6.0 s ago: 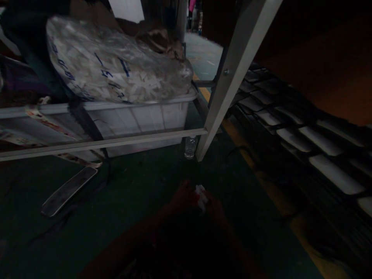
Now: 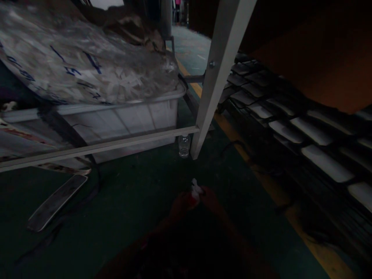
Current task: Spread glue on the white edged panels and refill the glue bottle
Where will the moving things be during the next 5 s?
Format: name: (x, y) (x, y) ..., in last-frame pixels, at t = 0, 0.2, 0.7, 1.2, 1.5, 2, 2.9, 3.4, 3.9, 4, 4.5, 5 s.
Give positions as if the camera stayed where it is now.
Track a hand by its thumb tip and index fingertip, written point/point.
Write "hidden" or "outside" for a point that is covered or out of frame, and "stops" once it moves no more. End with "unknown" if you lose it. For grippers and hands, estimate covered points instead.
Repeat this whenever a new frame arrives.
white rag: (196, 191) (195, 189) (208, 197) (208, 195) (199, 200) (199, 201) (220, 183) (208, 183) (155, 193) (119, 206) outside hidden
left hand: (193, 203)/(195, 196) (194, 202)/(195, 197) (190, 202)/(193, 191) (194, 204)/(196, 191) (192, 206)/(196, 194) (192, 204)/(191, 188) (186, 201)/(189, 188) (173, 167)/(186, 162) (131, 209)/(157, 204) (83, 213)/(127, 196) outside unknown
right hand: (196, 189)/(197, 187) (195, 188)/(196, 186) (204, 199)/(205, 195) (210, 200)/(211, 192) (202, 205)/(200, 196) (200, 203)/(199, 198) (224, 190)/(220, 182) (214, 188)/(204, 173) (157, 186)/(152, 187) (137, 184)/(127, 185) outside unknown

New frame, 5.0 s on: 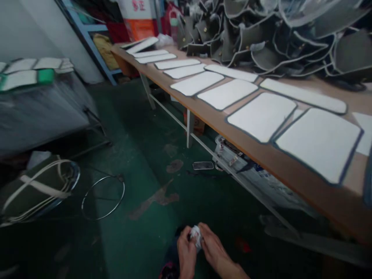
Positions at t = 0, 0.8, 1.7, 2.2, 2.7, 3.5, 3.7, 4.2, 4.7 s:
white rag: (196, 236) outside (26, 2) outside outside (104, 29) (113, 34) (137, 49) (152, 74)
left hand: (197, 234)/(197, 237) outside (6, 1)/(21, 20) outside/(7, 5) outside/(39, 4) (92, 24)/(93, 25) (101, 34)/(102, 36) (130, 46)/(133, 50) (148, 67)/(151, 68)
right hand: (200, 240)/(196, 230) outside outside outside outside (106, 28)/(107, 31) (115, 34)/(115, 35) (137, 49)/(136, 51) (151, 73)/(151, 75)

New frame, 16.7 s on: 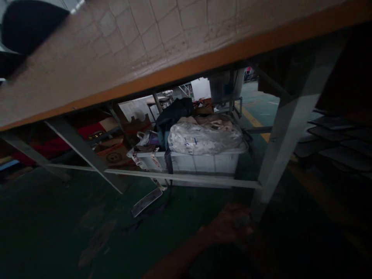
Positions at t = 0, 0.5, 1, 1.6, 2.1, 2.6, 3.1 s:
clear plastic bottle: (242, 223) (243, 225) (239, 220) (228, 206) (200, 200) (194, 198) (202, 235)
brown fabric piece: (215, 122) (215, 122) (215, 122) (215, 122) (222, 115) (229, 109) (231, 208)
left hand: (255, 235)/(252, 210) (239, 221)/(242, 220) (214, 212)/(219, 205) (234, 213)/(225, 193) (205, 207)/(200, 192) (198, 209)/(195, 188) (201, 270)/(211, 218)

